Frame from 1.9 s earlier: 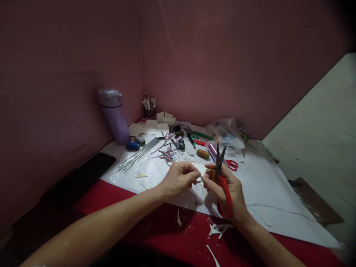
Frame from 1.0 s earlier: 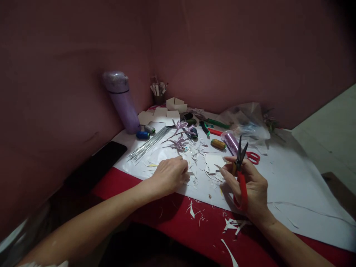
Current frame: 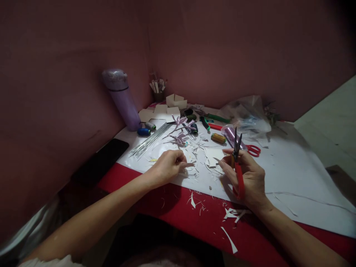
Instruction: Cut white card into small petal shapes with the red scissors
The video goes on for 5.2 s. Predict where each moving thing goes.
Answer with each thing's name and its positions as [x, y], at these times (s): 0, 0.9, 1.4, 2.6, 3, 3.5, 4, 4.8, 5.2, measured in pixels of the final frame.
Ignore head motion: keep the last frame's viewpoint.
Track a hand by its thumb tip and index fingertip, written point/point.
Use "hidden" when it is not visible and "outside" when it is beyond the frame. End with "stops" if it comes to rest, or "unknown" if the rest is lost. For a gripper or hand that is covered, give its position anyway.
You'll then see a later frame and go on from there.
red-handled scissors: [237, 165] [237, 164] [244, 161] [255, 156] [254, 156] [260, 156] [251, 166] [239, 167] [231, 172]
white card: [214, 156] [214, 156] [214, 156] [214, 156] [214, 156] [208, 141] [219, 158] [214, 168] [209, 172]
small white petal template: [216, 159] [217, 160] [221, 155] [229, 152] [230, 153] [234, 151] [227, 155] [220, 159] [216, 161]
left hand: [187, 164]/[185, 166] [183, 165]/[186, 167] [179, 165]/[183, 167] [200, 135]/[205, 131] [219, 166]/[211, 162] [209, 144]/[213, 149] [214, 154]/[211, 143] [218, 164]/[217, 156] [217, 163]/[215, 163]
right hand: [220, 161]/[224, 151] [220, 161]/[225, 152] [225, 158]/[231, 150] [234, 152]/[243, 146] [233, 152]/[243, 146] [239, 151]/[248, 145] [231, 159]/[240, 149] [223, 162]/[228, 151] [218, 165]/[221, 154]

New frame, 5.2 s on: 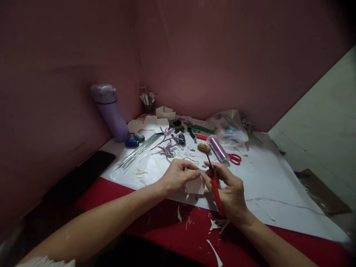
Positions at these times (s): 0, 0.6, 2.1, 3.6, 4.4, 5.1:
red-handled scissors: [215, 182] [220, 173] [223, 174] [227, 174] [225, 173] [224, 173]
right hand: [204, 176]/[206, 164] [205, 173]/[209, 162] [207, 174]/[208, 164] stops

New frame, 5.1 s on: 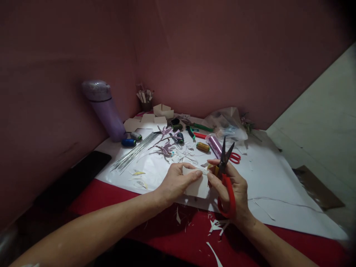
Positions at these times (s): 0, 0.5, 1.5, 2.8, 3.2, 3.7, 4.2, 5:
red-handled scissors: [224, 174] [224, 174] [226, 174] [228, 173] [229, 173] [223, 173] [212, 185] [224, 173]
white card: [197, 184] [198, 184] [198, 184] [201, 185] [200, 186] [199, 185] [202, 203] [204, 163]
small white petal template: [205, 172] [205, 172] [203, 172] [205, 172] [204, 173] [202, 172] [201, 186] hidden
left hand: [206, 171]/[197, 171] [206, 170]/[197, 170] [205, 173]/[199, 174] [206, 175]/[200, 174] [205, 172]/[199, 177] [203, 172]/[197, 175] [203, 191]/[198, 188] [196, 165]/[189, 165]
right hand: [209, 172]/[210, 164] [209, 173]/[210, 164] [208, 173]/[211, 162] [211, 171]/[213, 161] [210, 172]/[213, 162] [207, 172]/[210, 161] [203, 188]/[197, 172] [205, 171]/[209, 175]

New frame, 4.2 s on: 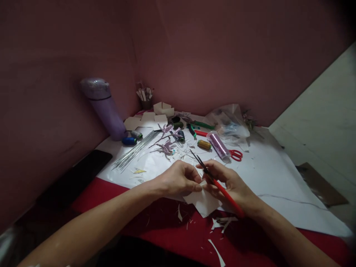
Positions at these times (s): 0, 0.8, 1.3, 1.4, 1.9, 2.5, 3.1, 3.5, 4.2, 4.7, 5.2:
red-handled scissors: [214, 182] [226, 170] [224, 169] [225, 169] [225, 169] [225, 169] [225, 168] [208, 178] stops
white card: [204, 200] [205, 160] [207, 158] [208, 159] [208, 159] [207, 160] [204, 157] [183, 138] [195, 143] [196, 145] [197, 145]
small white petal template: [202, 183] hidden hidden hidden [200, 170] [200, 172] [197, 167] hidden hidden hidden hidden
left hand: [204, 189]/[199, 186] [198, 163]/[191, 162] [200, 164]/[194, 165] [203, 166]/[196, 168] [202, 163]/[199, 171] [204, 166]/[201, 173] [198, 160]/[195, 166] [180, 142]/[177, 149] [188, 148]/[186, 155] stops
right hand: [205, 185]/[198, 169] [206, 169]/[211, 172] [205, 165]/[209, 168] [203, 166]/[209, 169] [204, 166]/[206, 171] [203, 168]/[206, 171] [212, 162]/[212, 164] [199, 179]/[198, 177] [198, 177]/[195, 178] [197, 179]/[195, 180] [196, 182]/[196, 182]

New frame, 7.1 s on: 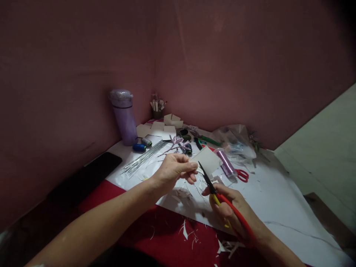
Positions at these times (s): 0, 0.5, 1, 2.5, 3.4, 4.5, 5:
red-handled scissors: [214, 192] [218, 194] [216, 194] [237, 192] [236, 191] [243, 196] [242, 196]
white card: [206, 162] [210, 165] [212, 169] [200, 164] stops
left hand: [200, 164]/[195, 170] [203, 168]/[196, 173] [206, 173]/[198, 178] [217, 184]/[212, 191] [216, 184]/[209, 191] [215, 183]/[212, 189] [215, 181]/[211, 189]
right hand: [210, 200]/[206, 198] [211, 203]/[210, 203] [208, 200]/[210, 206] [217, 188]/[220, 183] [215, 187]/[218, 180] [219, 188]/[224, 182] [219, 189]/[223, 181]

